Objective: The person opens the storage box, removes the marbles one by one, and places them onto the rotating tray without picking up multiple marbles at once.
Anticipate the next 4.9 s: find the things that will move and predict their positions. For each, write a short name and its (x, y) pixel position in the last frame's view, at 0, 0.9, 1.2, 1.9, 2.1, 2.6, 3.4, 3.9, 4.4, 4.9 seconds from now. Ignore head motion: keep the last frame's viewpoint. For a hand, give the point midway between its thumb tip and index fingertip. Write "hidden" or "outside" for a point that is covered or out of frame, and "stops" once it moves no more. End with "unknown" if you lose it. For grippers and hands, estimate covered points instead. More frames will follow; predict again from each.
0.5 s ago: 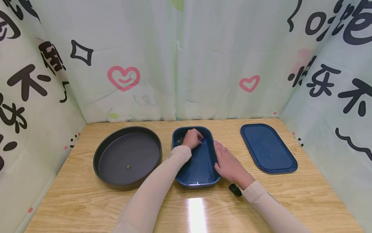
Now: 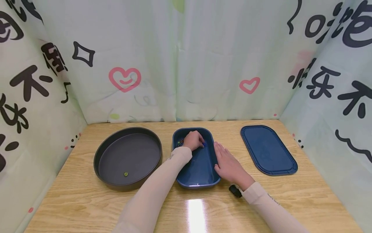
blue marble: (203, 144) (205, 143) (206, 138) (196, 129) (186, 126) (153, 126) (134, 138) (132, 141) stops
left hand: (209, 144) (211, 142) (210, 138) (200, 130) (191, 127) (159, 126) (140, 139) (138, 141) (137, 142) (136, 138)

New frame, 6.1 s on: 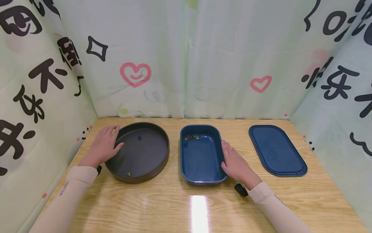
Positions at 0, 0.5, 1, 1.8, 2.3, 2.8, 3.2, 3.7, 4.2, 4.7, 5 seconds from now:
left hand: (128, 134) (118, 140) (117, 144) (113, 143) stops

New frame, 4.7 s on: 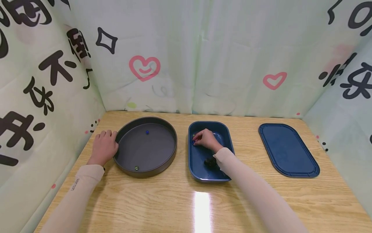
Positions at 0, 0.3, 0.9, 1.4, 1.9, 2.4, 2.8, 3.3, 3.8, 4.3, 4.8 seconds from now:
blue marble: (194, 142) (194, 142) (195, 135) (190, 125) (171, 120) (158, 124) (152, 127) (148, 134) (146, 139) (145, 138) (138, 147)
right hand: (198, 142) (198, 143) (201, 135) (195, 126) (177, 122) (165, 125) (160, 128) (157, 135) (155, 142) (155, 143) (154, 138)

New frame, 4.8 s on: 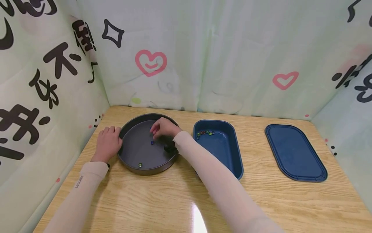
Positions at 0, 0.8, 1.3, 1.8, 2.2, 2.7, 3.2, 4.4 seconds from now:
clear greenish marble: hidden hidden (199, 137) (199, 137) (199, 137) (199, 139) (199, 140) (197, 125)
right hand: (158, 135) (176, 118) (203, 121) (205, 131) (204, 135) (204, 138) (202, 140) (201, 125)

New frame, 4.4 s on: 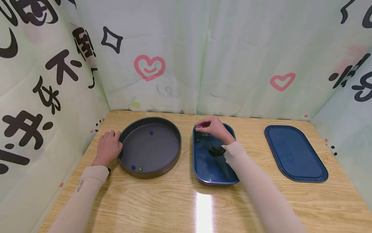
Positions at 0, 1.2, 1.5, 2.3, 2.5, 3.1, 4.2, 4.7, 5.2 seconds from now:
clear greenish marble: (196, 127) (153, 126) (148, 131) (143, 144) (144, 146) stops
right hand: (200, 128) (159, 127) (154, 132) (150, 144) (150, 145) (151, 147) (170, 126) (199, 130) (204, 137)

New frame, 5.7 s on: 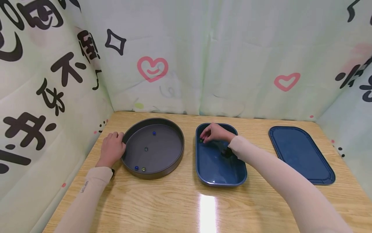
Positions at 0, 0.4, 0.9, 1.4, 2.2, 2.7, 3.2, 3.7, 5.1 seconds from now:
yellow-green glass marble: (201, 141) (201, 141) (201, 146) (200, 148) (201, 149) (201, 146) (201, 131) (183, 121) (155, 135)
right hand: (207, 139) (207, 140) (206, 145) (205, 147) (205, 148) (206, 145) (205, 131) (188, 122) (161, 135)

